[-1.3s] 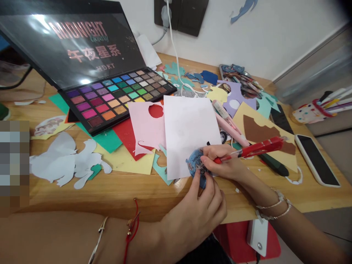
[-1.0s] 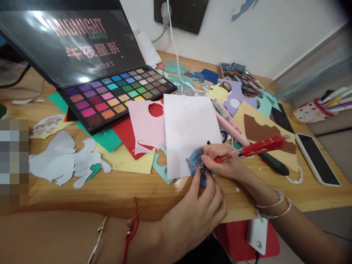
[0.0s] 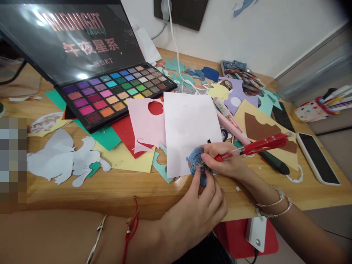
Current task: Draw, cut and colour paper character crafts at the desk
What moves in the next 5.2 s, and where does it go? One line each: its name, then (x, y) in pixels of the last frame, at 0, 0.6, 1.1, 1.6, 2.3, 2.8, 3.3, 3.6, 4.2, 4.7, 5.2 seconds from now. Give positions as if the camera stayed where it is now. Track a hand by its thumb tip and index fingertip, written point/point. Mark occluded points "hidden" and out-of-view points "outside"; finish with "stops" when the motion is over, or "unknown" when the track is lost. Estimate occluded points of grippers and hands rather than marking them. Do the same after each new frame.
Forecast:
red pen: (250, 149) (250, 148) (258, 132) (248, 131) (236, 137) (236, 139) (235, 142) (237, 143) (234, 144) (238, 136) (235, 138)
blue-haired character cutout: (198, 163) (198, 162) (201, 164) (199, 166) hidden hidden hidden (197, 169) (193, 178) stops
right hand: (201, 156)/(221, 165) (201, 156)/(221, 164) (219, 136)/(232, 148) (222, 134)/(232, 150) (215, 140)/(220, 153) unknown

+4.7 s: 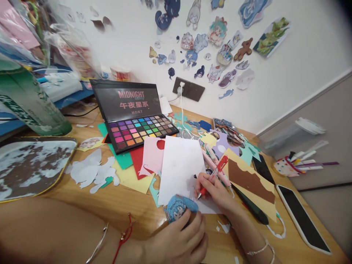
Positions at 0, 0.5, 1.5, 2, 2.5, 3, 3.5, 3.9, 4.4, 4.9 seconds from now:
red pen: (213, 175) (213, 177) (219, 193) (219, 191) stops
left hand: (199, 249)/(207, 234) (201, 247)/(206, 232) (199, 259)/(205, 229) stops
right hand: (197, 177)/(199, 190) (193, 184)/(200, 192) (192, 193)/(205, 200) (193, 193)/(206, 198) (193, 194)/(206, 200) (193, 193)/(205, 200) (193, 194)/(206, 199) (193, 192)/(207, 198) stops

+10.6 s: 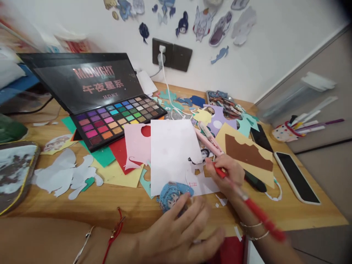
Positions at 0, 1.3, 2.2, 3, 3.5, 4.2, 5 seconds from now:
red pen: (249, 202) (228, 175) hidden (230, 178) (230, 176) (225, 190) (202, 187)
blue-haired character cutout: (174, 197) (170, 195) (168, 194) (168, 193) (167, 193) (168, 195) (171, 209)
left hand: (201, 241)/(220, 227) (206, 235)/(210, 209) (205, 235)/(204, 207) (203, 235)/(203, 208) (203, 235)/(204, 208) (202, 240)/(209, 215) (210, 230)/(206, 216)
right hand: (207, 161)/(215, 173) (195, 175)/(210, 181) unknown

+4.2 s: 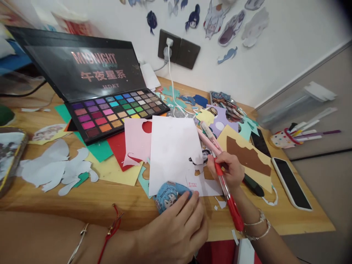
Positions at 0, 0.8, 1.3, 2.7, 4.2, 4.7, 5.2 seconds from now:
red pen: (227, 194) (204, 189) (172, 140) hidden (170, 147) stops
blue-haired character cutout: (170, 197) (177, 216) (175, 238) stops
small white paper scrap: (202, 185) (202, 185) (202, 185) (198, 147) hidden hidden hidden
left hand: (201, 244)/(209, 218) (210, 234)/(206, 219) (169, 165)/(172, 168) (186, 144)/(182, 151) unknown
right hand: (209, 158)/(215, 166) (205, 166)/(204, 170) (204, 196)/(204, 181) (197, 142)/(199, 144) (184, 157)/(187, 156) (183, 160)/(186, 159) (182, 162)/(184, 161)

